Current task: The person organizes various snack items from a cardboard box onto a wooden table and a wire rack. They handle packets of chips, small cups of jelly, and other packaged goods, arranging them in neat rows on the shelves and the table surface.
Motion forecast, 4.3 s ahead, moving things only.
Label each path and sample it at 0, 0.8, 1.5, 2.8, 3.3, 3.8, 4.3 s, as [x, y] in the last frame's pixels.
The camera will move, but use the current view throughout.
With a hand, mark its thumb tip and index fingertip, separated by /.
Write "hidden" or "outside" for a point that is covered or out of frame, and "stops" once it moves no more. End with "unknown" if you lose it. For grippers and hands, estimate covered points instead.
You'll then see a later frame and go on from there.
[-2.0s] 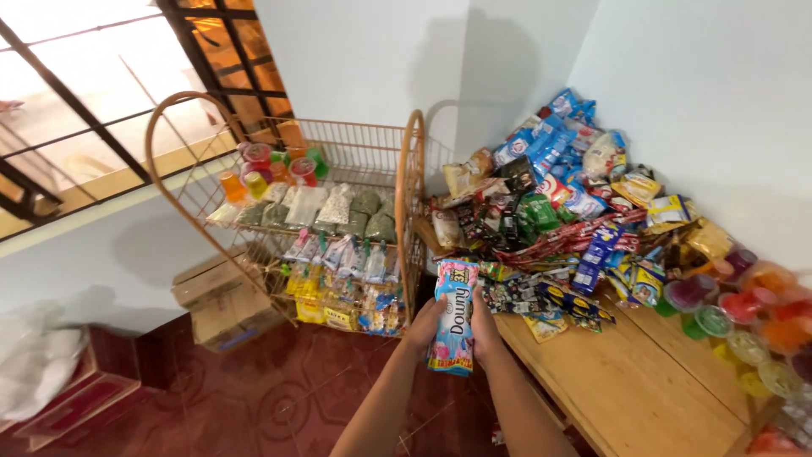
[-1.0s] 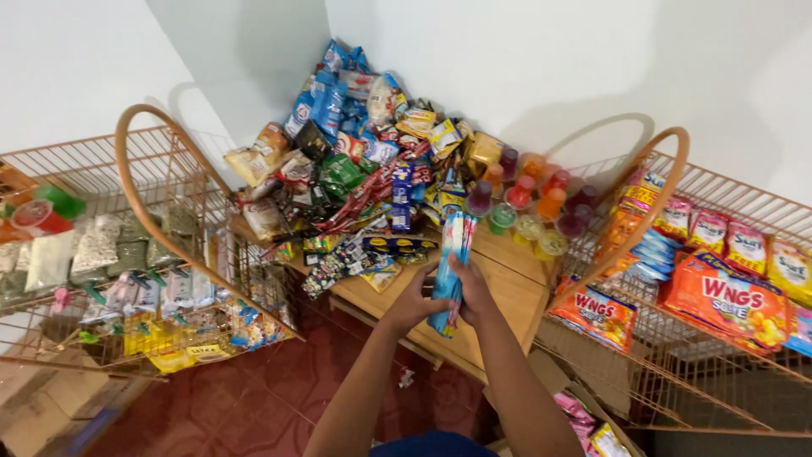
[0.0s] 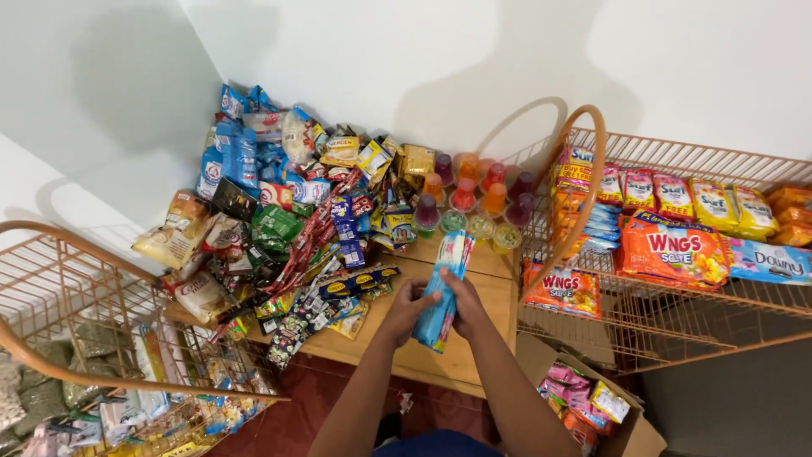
stack of blue Downy sachets: [444, 291] [448, 299] [478, 365] [507, 341] [394, 325] [409, 316] [405, 314]
left hand: [438, 295]/[430, 283] [430, 311]/[440, 284] [489, 341]/[500, 352] [514, 328]/[516, 328] [384, 333]/[384, 320] [354, 343]/[358, 340] [299, 362]/[271, 359]
right hand: [446, 270]/[437, 275] [460, 272]/[444, 270] [493, 351]/[511, 349] [521, 361]/[529, 338] [385, 363]/[397, 319] [380, 349]/[413, 315] [344, 356]/[354, 341]

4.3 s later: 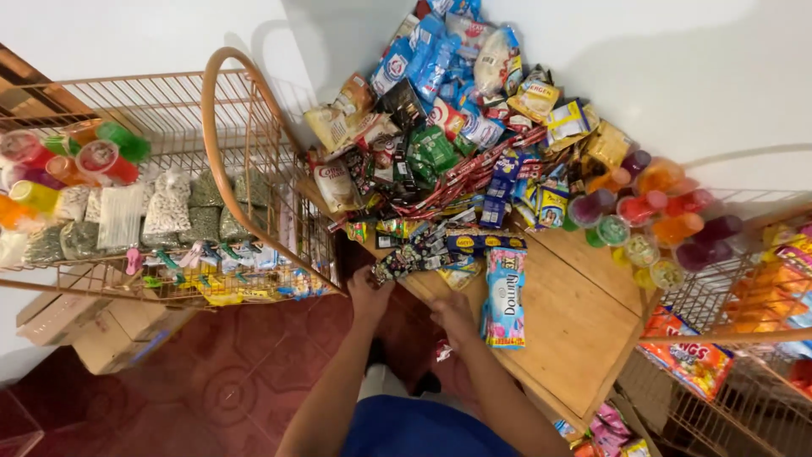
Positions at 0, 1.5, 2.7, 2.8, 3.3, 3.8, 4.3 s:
bunch of black patterned and yellow snack sachets: [416, 256] [419, 191] [430, 205] [433, 196] [474, 10] [477, 41] [477, 41]
beige and brown coffee creamer sachet: [336, 185] [336, 185] [336, 185] [336, 185] [336, 185] [328, 179] [319, 173]
left hand: [392, 283]/[367, 266] [399, 193]/[384, 161] [397, 210]/[401, 183] [400, 201]/[407, 173] outside [319, 158]/[304, 150] [330, 186]/[315, 179]
right hand: [435, 300]/[445, 288] [400, 269]/[434, 225] [413, 246]/[453, 234] [422, 228]/[454, 210] [467, 36]/[494, 32] [412, 163]/[413, 163] [343, 185]/[350, 190]

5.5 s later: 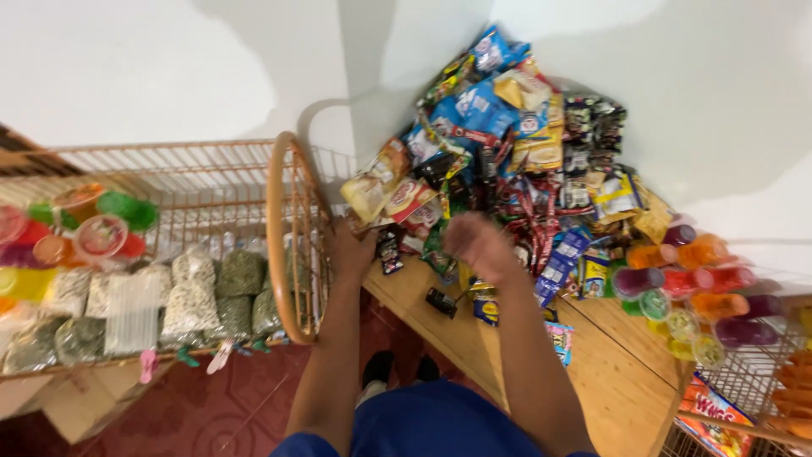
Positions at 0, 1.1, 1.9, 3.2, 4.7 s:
long strip of dark coffee sachets: hidden [410, 277] [500, 214] [492, 328] [492, 328]
left hand: [374, 230]/[346, 213] [399, 258]/[399, 264] [500, 189]/[498, 177] [422, 313]/[407, 283] [240, 443]/[249, 436]
right hand: [470, 217]/[455, 224] [420, 291]/[418, 284] [570, 203]/[584, 195] [425, 283]/[428, 269] outside/[224, 437]

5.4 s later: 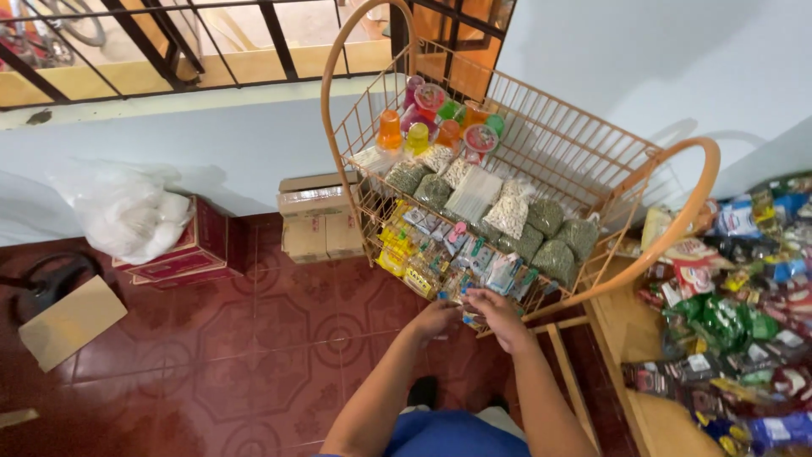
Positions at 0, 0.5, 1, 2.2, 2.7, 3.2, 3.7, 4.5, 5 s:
left hand: [463, 306]/[465, 309] [480, 360]/[482, 358] [542, 447]/[541, 426] outside outside outside outside outside outside
right hand: [473, 296]/[465, 292] [518, 358]/[510, 355] outside/[560, 446] outside outside outside outside outside outside

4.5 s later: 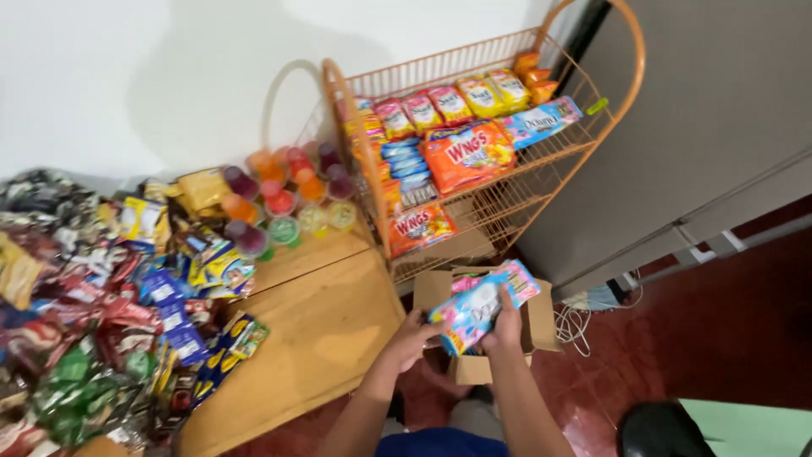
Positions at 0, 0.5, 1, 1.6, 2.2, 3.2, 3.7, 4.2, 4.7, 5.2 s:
stack of blue Downy sachets: [482, 307] [566, 189] [564, 115] [563, 110] [567, 113] [549, 118] [550, 116] [558, 119] [560, 109] [558, 111]
left hand: [448, 321]/[440, 311] [530, 206]/[519, 197] [538, 125]/[532, 135] [534, 124]/[515, 119] [522, 118]/[524, 93] [536, 105]/[518, 81] [537, 104]/[524, 80] [544, 119]/[532, 94] [548, 114]/[533, 90] [548, 112]/[532, 88]
right hand: [503, 285]/[490, 279] [585, 186]/[577, 185] [569, 114]/[569, 118] [571, 109]/[567, 115] [537, 117]/[574, 95] [540, 125]/[574, 89] [534, 129]/[571, 85] [545, 93]/[552, 86] [537, 70]/[555, 64] [544, 64]/[560, 62]

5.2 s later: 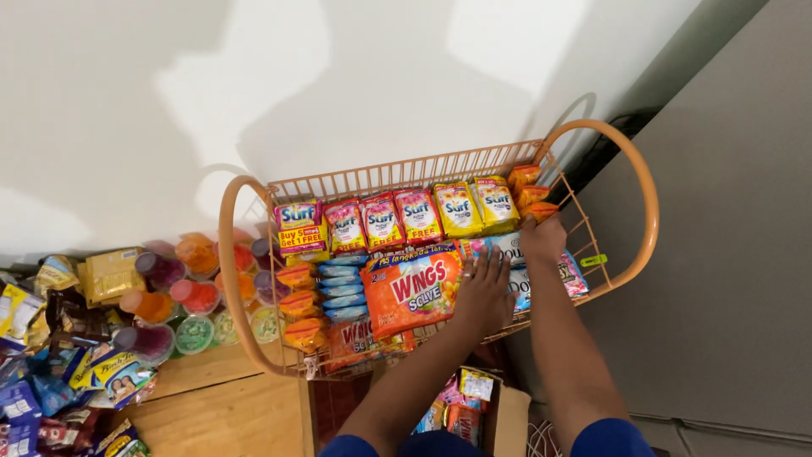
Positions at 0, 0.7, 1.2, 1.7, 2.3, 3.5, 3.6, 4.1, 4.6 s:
stack of blue Downy sachets: [533, 286] [546, 282] [514, 291] [514, 291] [514, 291] hidden hidden hidden hidden
left hand: [517, 292]/[504, 255] [508, 292]/[506, 260] [464, 347]/[459, 318] outside outside outside outside outside outside
right hand: [530, 215]/[551, 215] [513, 283]/[526, 270] [480, 316]/[495, 294] [359, 425]/[356, 415] outside outside outside outside outside

